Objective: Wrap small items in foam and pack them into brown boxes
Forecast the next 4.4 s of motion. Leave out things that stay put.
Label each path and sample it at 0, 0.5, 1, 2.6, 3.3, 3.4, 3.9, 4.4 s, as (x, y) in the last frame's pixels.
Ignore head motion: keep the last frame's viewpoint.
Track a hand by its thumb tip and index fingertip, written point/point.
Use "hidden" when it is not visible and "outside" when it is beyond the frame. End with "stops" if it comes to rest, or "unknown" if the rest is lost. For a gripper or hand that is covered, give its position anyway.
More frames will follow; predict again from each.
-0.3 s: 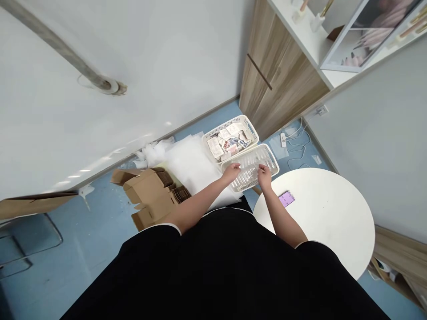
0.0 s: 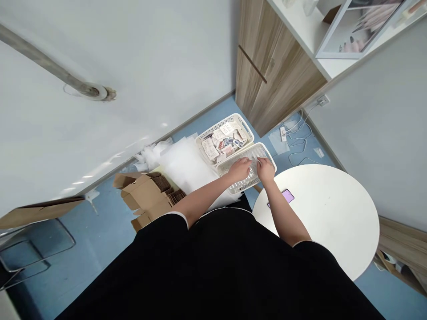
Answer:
clear case of gray-green nails: hidden hidden (248, 180) (279, 248) (275, 243) stops
left hand: (249, 170)/(253, 163) (242, 179)/(247, 171) (234, 191)/(238, 180) (276, 238)/(275, 234) (239, 164)/(234, 160) (240, 163)/(234, 159) (261, 179)/(267, 172) (256, 181)/(261, 174)
right hand: (258, 163)/(256, 158) (253, 161)/(254, 158) (255, 176)/(261, 176) (279, 243)/(282, 236) (268, 171)/(265, 166) (268, 169)/(265, 165) (268, 168)/(267, 167) (268, 168)/(267, 167)

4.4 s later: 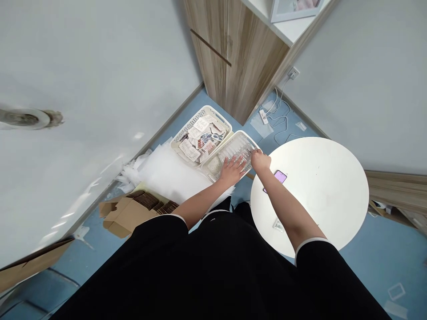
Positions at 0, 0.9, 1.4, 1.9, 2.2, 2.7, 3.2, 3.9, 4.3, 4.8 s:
clear case of reddish-pink nails: hidden (267, 161) (268, 171) (269, 176) (268, 179) (267, 181) (257, 183) (254, 183) (254, 181) (264, 179)
left hand: (245, 172)/(248, 163) (224, 176)/(224, 168) (221, 182)/(219, 175) (231, 182)/(223, 171) (228, 180)/(222, 167) (228, 184)/(222, 170) (232, 179)/(225, 167) (241, 170)/(249, 161) (242, 164)/(248, 158) (251, 153)/(252, 153)
right hand: (254, 156)/(254, 155) (271, 165)/(274, 165) (272, 174)/(275, 175) (273, 180)/(276, 180) (273, 183)/(276, 183) (272, 185)/(275, 185) (262, 186)/(264, 186) (259, 185)/(261, 186) (259, 183)/(261, 184) (268, 184)/(269, 184)

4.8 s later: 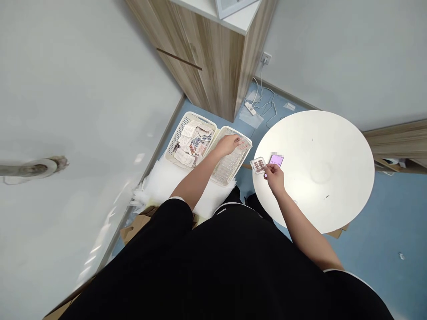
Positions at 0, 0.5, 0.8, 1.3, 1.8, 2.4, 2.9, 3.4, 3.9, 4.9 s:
clear case of reddish-pink nails: (259, 164) (245, 164) (246, 172) (252, 171) (251, 172) (256, 173) (251, 174) (231, 179) (236, 180) hidden
left hand: (240, 144)/(242, 144) (245, 156)/(247, 154) (215, 162)/(218, 161) (215, 164)/(218, 164) (215, 163)/(221, 160) (233, 154)/(240, 154) (233, 153)/(240, 149) (235, 157)/(240, 151) (245, 154)/(241, 147) (204, 164)/(198, 160)
right hand: (263, 167)/(265, 168) (250, 156)/(249, 159) (248, 169)/(250, 165) (254, 167)/(258, 164) (254, 167)/(256, 165) (260, 170)/(262, 167) (254, 170)/(256, 166) (232, 177)/(234, 165) (237, 178)/(235, 171) (210, 167)/(212, 164)

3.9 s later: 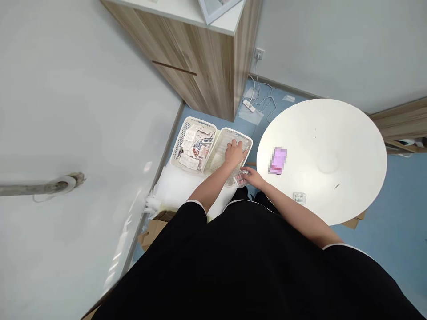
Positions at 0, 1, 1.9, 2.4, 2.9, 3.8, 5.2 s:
clear case of reddish-pink nails: (240, 179) hidden hidden hidden hidden hidden (217, 166)
left hand: (246, 151)/(242, 145) (207, 166)/(201, 163) (231, 144)/(226, 142) (242, 142)/(237, 140) (243, 149)/(240, 144) (230, 155)/(238, 149) (240, 155)/(239, 144)
right hand: (241, 176)/(239, 170) (214, 168)/(216, 165) (239, 158)/(237, 149) (242, 159)/(238, 151) (247, 145)/(243, 144) (243, 146)/(244, 145) (241, 147)/(242, 144)

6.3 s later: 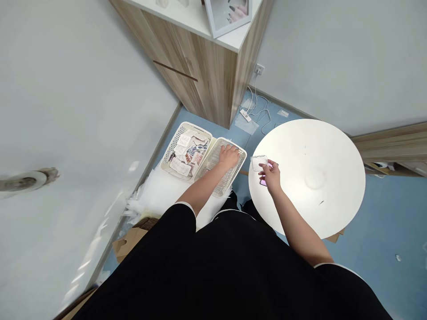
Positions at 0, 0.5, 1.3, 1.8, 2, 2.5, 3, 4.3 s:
clear case with white insert: (259, 164) (244, 154) hidden hidden hidden hidden hidden hidden
white foam sheet: (172, 194) (172, 194) (172, 194) (172, 194) (172, 194) (172, 194) (189, 203) (233, 237)
left hand: (240, 153)/(238, 154) (236, 158)/(237, 154) (230, 168)/(232, 160) (219, 190)/(215, 182) (217, 194)/(216, 185) (212, 247)/(207, 238) (182, 290)/(179, 279) (210, 235)/(211, 233)
right hand: (263, 164)/(266, 161) (246, 156)/(244, 151) (242, 153)/(240, 151) (239, 156)/(240, 152) (239, 160)/(239, 155) (204, 241)/(203, 233) (207, 228)/(205, 223) (257, 243)/(253, 240)

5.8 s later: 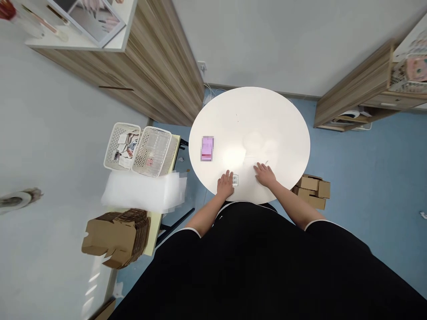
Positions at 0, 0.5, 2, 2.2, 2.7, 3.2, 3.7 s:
clear case of gray-green nails: (235, 180) (249, 178) (254, 183) stops
white foam sheet: (252, 156) (249, 165) (250, 164) (250, 162) stops
left hand: (232, 187)/(233, 173) (245, 182)/(251, 170) (246, 183)/(244, 182) (248, 184)/(247, 183) (257, 187)/(257, 182) (253, 187)/(254, 178) (250, 187)/(255, 181)
right hand: (258, 174)/(256, 166) (253, 184)/(248, 178) (266, 179)/(267, 182) (264, 181)/(265, 183) (262, 182)/(261, 183) (259, 184)/(254, 182) (258, 191)/(252, 184)

